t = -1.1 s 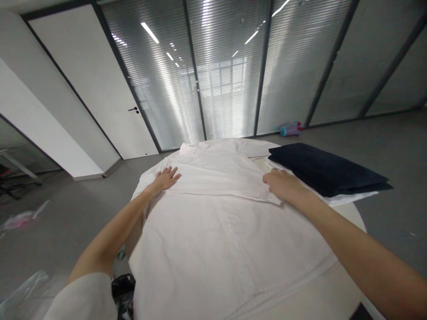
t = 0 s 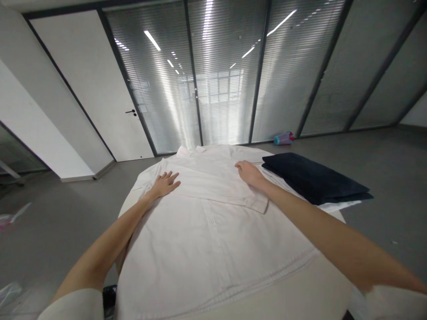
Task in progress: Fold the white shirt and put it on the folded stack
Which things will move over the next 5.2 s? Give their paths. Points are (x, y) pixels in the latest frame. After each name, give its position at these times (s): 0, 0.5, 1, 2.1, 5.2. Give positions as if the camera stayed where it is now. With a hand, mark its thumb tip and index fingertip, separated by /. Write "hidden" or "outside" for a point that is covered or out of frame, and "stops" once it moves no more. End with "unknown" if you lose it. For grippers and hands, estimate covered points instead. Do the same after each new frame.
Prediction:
left hand: (180, 182)/(178, 173) (178, 182)/(177, 174) (178, 182)/(177, 175) (177, 162)/(180, 155) (196, 185)/(198, 180)
right hand: (240, 169)/(235, 168) (238, 160)/(245, 158) (237, 148)/(240, 144) (195, 162)/(193, 161) unknown

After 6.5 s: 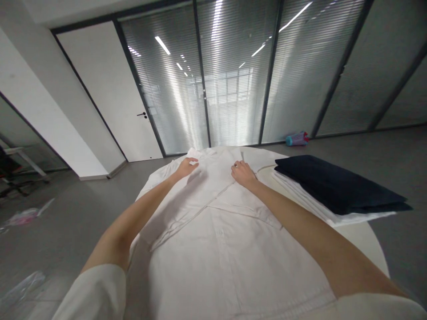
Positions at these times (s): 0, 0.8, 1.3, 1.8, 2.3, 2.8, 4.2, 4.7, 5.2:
left hand: (200, 165)/(199, 164) (198, 153)/(196, 152) (194, 162)/(196, 161) (215, 161)/(214, 155) (209, 164)/(206, 159) (218, 168)/(217, 162) (218, 167)/(217, 163) (202, 164)/(197, 159) (209, 165)/(208, 163)

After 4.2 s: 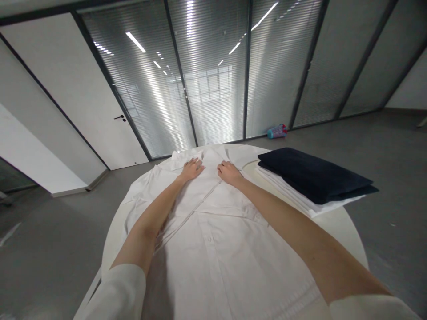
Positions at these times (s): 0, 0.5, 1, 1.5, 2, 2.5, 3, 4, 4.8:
white long-sleeved shirt: (204, 212) (205, 212) (206, 212) (206, 210) (209, 212) (210, 217) (210, 214) (193, 221) (186, 221)
left hand: (204, 168)/(202, 163) (188, 166)/(182, 161) (194, 166)/(193, 165) (268, 234)/(278, 229) (307, 239)/(306, 235) (300, 237)/(303, 235) (290, 221)/(297, 219) (238, 248)/(238, 247) (208, 300)/(209, 297)
right hand: (220, 170)/(219, 170) (219, 170)/(220, 167) (220, 170)/(220, 169) (223, 155)/(221, 156) (221, 153)/(219, 151) (222, 154)/(219, 153) (231, 153)/(228, 153) unknown

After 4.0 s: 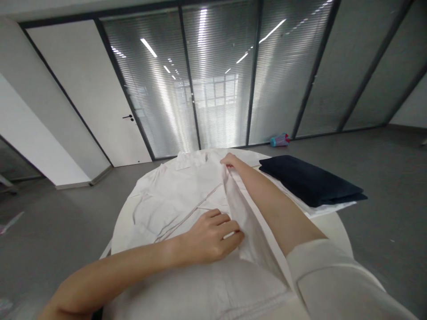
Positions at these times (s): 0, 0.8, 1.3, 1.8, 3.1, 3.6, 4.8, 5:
white long-sleeved shirt: (200, 212) (190, 215) (189, 215) (187, 213) (186, 213) (187, 214) (193, 217) (204, 213)
left hand: (238, 237)/(238, 237) (209, 282)/(210, 280) (215, 293)/(208, 290) (213, 291)/(206, 293) (177, 174)/(178, 180) (159, 182)/(155, 182) (179, 165)/(176, 166) (189, 172)/(188, 171)

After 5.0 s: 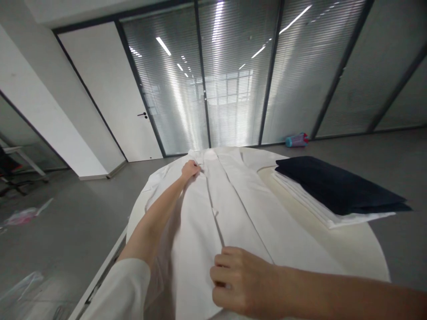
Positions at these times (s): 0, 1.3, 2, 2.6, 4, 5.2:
left hand: (200, 170)/(199, 169) (200, 161)/(197, 161) (200, 162)/(199, 162) (216, 192)/(220, 191) (205, 160)/(206, 159) unknown
right hand: (214, 291)/(226, 296) (218, 310)/(227, 301) (220, 315)/(231, 306) outside/(228, 307) (220, 319)/(226, 309) outside/(192, 281)

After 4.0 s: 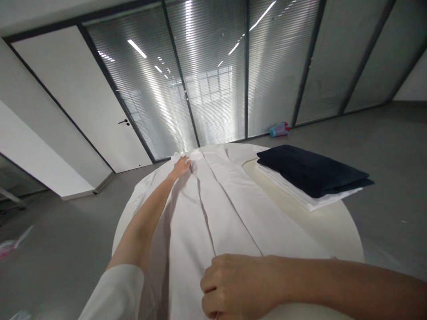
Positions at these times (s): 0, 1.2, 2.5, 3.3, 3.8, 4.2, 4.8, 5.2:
right hand: outside/(218, 314) outside/(181, 292) unknown

